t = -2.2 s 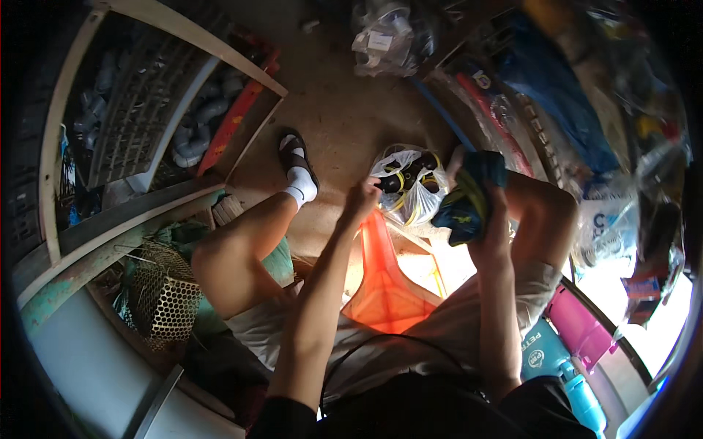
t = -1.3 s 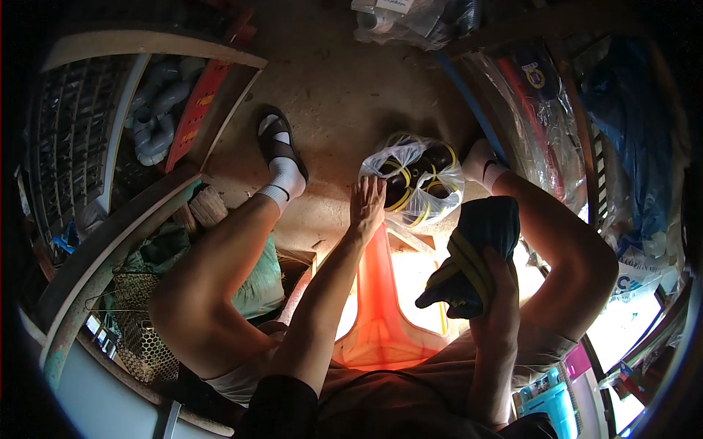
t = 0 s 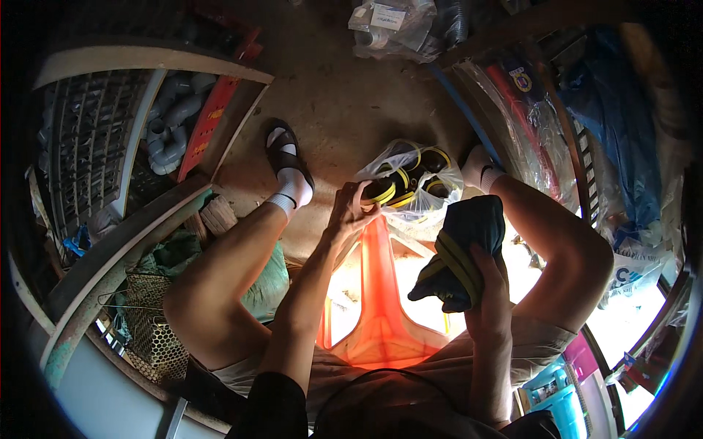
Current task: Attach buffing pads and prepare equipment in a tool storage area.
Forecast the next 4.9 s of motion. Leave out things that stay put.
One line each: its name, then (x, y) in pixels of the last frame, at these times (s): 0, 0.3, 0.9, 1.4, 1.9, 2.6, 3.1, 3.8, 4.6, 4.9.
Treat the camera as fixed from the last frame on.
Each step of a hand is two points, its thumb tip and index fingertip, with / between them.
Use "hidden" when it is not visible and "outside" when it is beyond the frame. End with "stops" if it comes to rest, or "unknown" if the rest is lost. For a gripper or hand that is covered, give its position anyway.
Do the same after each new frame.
blue and green cloth: (461, 255) (467, 252) (479, 261) (470, 325) (413, 337) (391, 300) (464, 331) hidden hidden outside
pair of black and yellow backing pads: (378, 192) (388, 163) outside (429, 383) (389, 337) (361, 319) (328, 425) hidden hidden hidden
left hand: (378, 204)/(370, 180) (380, 169)/(374, 155) (349, 345)/(404, 245) (416, 277)/(441, 231) (374, 228)/(407, 209) (344, 214)/(383, 192) (270, 300)/(327, 268) outside unknown
right hand: (479, 246)/(469, 230) (482, 251)/(473, 230) (510, 249)/(472, 234) (481, 328)/(515, 299) (398, 350)/(414, 329) (384, 304)/(417, 269) (490, 306)/(459, 316) unknown

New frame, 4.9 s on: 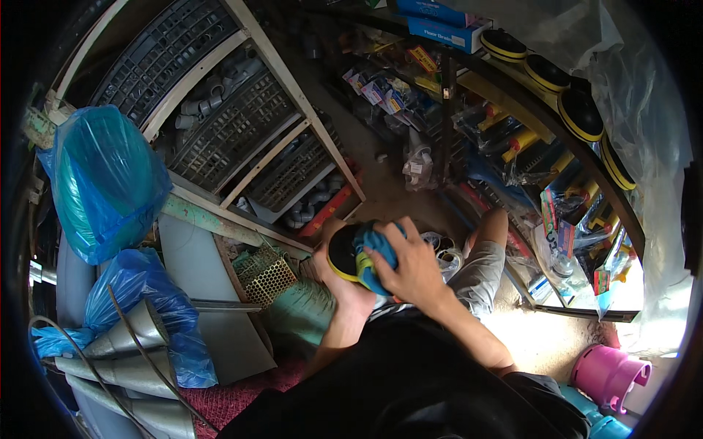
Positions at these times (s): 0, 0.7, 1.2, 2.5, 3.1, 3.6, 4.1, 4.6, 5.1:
blue and green cloth: (377, 256) (387, 245) (445, 265) (400, 267) (397, 261) (457, 273) (385, 244) (375, 259) (383, 238)
pair of black and yellow backing pads: (347, 252) (356, 253) (346, 271) (352, 266) (357, 262) (353, 263) (361, 253) (348, 251) (362, 261)
left hand: (318, 245)/(347, 227) (339, 251)/(348, 222) (289, 265)/(339, 228) (315, 267)/(347, 228) (329, 256)/(359, 227) (294, 255)/(344, 220) (351, 253)/(352, 217) (330, 255)/(336, 219) (354, 254)/(358, 232)
right hand: (371, 248)/(378, 228) (370, 231)/(385, 215) (462, 220)/(445, 223) (385, 291)/(396, 244) (389, 283)/(391, 241) (463, 255)/(459, 235) (368, 234)/(378, 214) (374, 238)/(379, 225) (366, 241)/(376, 220)

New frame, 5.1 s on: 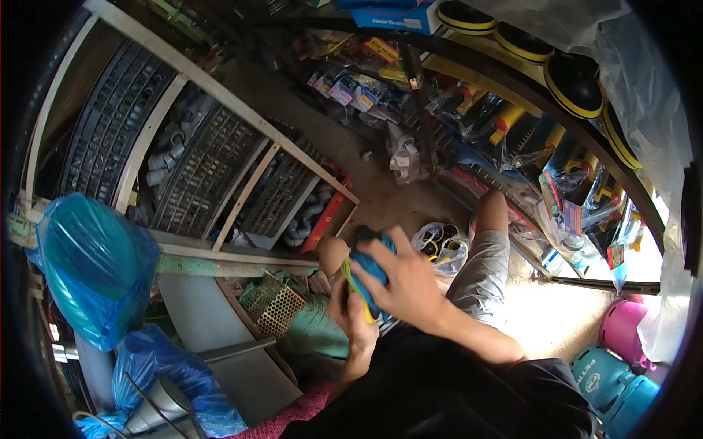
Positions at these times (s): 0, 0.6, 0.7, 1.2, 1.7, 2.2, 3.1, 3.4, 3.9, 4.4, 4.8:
blue and green cloth: (371, 269) (407, 257) (404, 261) (416, 257) (380, 275) (370, 280) (397, 297) (390, 265) (387, 294) (399, 277) (388, 299)
pair of black and yellow backing pads: (357, 291) (354, 292) (362, 288) (376, 267) (352, 276) (357, 295) (353, 281) (369, 281) (350, 278) (374, 303) (356, 293)
left hand: (346, 289)/(348, 260) (310, 298)/(334, 259) (319, 293)/(347, 253) (337, 261)/(358, 250) (331, 270)/(344, 258) (345, 282)/(353, 256) (359, 278)/(345, 251) (353, 266)/(367, 246) (334, 279)/(339, 246) (386, 317)/(363, 274) (334, 291)/(348, 265)
right hand: (354, 275)/(361, 251) (402, 230)/(397, 224) (406, 230)/(395, 225) (404, 251)/(414, 237) (369, 289)/(377, 260) (366, 299)/(359, 273) (379, 279)/(384, 263) (376, 284)/(382, 256) (370, 299)/(380, 273) (386, 285)/(389, 262) (373, 317)/(386, 279)

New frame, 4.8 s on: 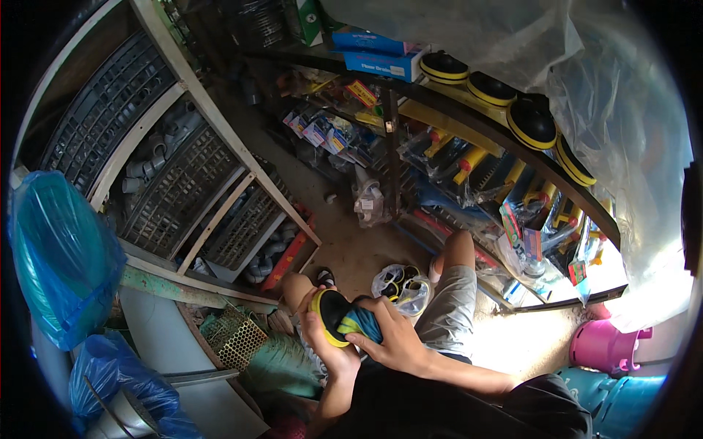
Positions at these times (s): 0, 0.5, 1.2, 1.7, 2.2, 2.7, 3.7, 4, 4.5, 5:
blue and green cloth: (361, 324) (338, 325) (340, 314) (354, 298) (407, 305) (412, 318) (404, 310) (402, 308) (396, 315) (396, 312)
pair of black and yellow backing pads: (331, 317) (322, 317) (316, 316) (324, 286) (340, 263) (467, 172) (491, 172) stops
left hand: (307, 316)/(320, 292) (299, 314)/(317, 295) (288, 308)/(312, 291) (318, 292)/(303, 275) (336, 266)/(327, 255) (462, 168)/(461, 164) (482, 215)/(485, 199) (394, 370)/(389, 368) (340, 397)/(356, 393) (384, 431)/(405, 422)
right hand: (347, 342)/(359, 305) (330, 354)/(329, 336) (330, 321)/(337, 302) (343, 294)/(352, 281) (397, 290)/(405, 287) (399, 293)/(406, 290) (394, 297)/(398, 285) (391, 297)/(401, 292) (385, 306)/(393, 297) (385, 302)/(394, 297)

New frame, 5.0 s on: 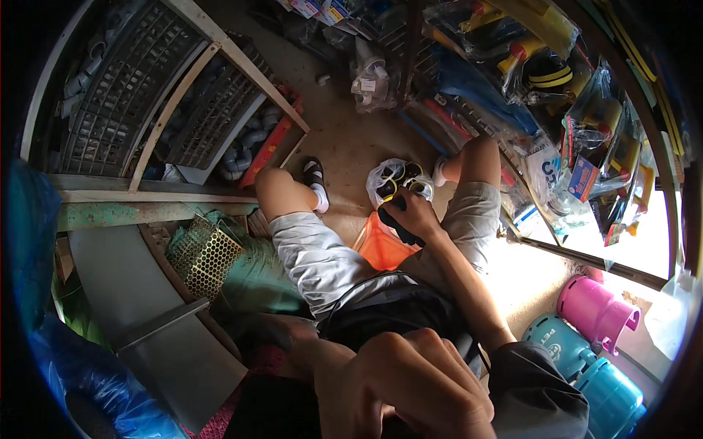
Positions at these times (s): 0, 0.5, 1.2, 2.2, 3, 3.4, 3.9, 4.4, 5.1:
blue and green cloth: (397, 219) (395, 222) (407, 239) (446, 215) (406, 181) (392, 239) (424, 220) (407, 254) (402, 228)
black and yellow backing pad: hidden hidden hidden (429, 195) (387, 155) (359, 201) (351, 229) (352, 259) (371, 222)
black and yellow backing pad: hidden hidden hidden (436, 194) (395, 153) (372, 197) (348, 207) (346, 234) (355, 210)
left hand: outside outside (383, 390)/(442, 367) (362, 191)/(359, 179) (364, 162)/(359, 151) (348, 178)/(368, 183) (326, 212)/(333, 206) (336, 238)/(330, 222) (378, 240)/(365, 182)
right hand: (385, 206)/(395, 200) (381, 207)/(392, 199) (398, 221)/(404, 217) (430, 207)/(448, 187) (384, 163)/(392, 163) (371, 219)/(375, 192) (439, 198)/(416, 197) (387, 248)/(387, 213) (376, 249)/(390, 178)

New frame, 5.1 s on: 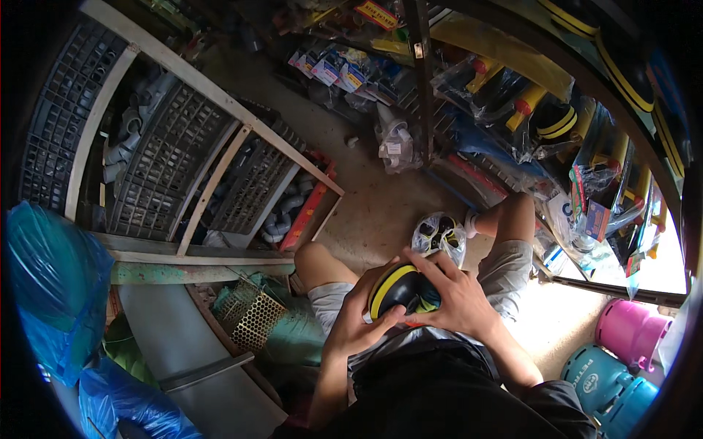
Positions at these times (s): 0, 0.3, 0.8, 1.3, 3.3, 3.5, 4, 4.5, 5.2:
blue and green cloth: (426, 296) (426, 305) (424, 315) (427, 311) hidden hidden hidden hidden hidden
black and yellow backing pad: (399, 294) (398, 303) (394, 313) (399, 310) (404, 306) (417, 290) (424, 298) (409, 307) (408, 311)
black and yellow backing pad: (384, 284) (383, 294) (377, 299) (380, 304) (385, 304) (360, 302) (366, 292) (383, 303) (386, 307)
left hand: (405, 310)/(392, 260) (413, 330)/(393, 270) (402, 333)/(386, 286) (357, 328)/(384, 273) (372, 293)/(384, 277) (345, 290)/(361, 275) (341, 290)/(362, 261) (394, 331)/(387, 268) (415, 340)/(393, 276)
right hand: (404, 316)/(414, 253) (400, 325)/(414, 269) (398, 333)/(410, 281) (396, 334)/(407, 278) (391, 329)/(406, 291) (416, 312)/(423, 281) (409, 330)/(435, 279) (396, 348)/(416, 283) (395, 343)/(419, 292)

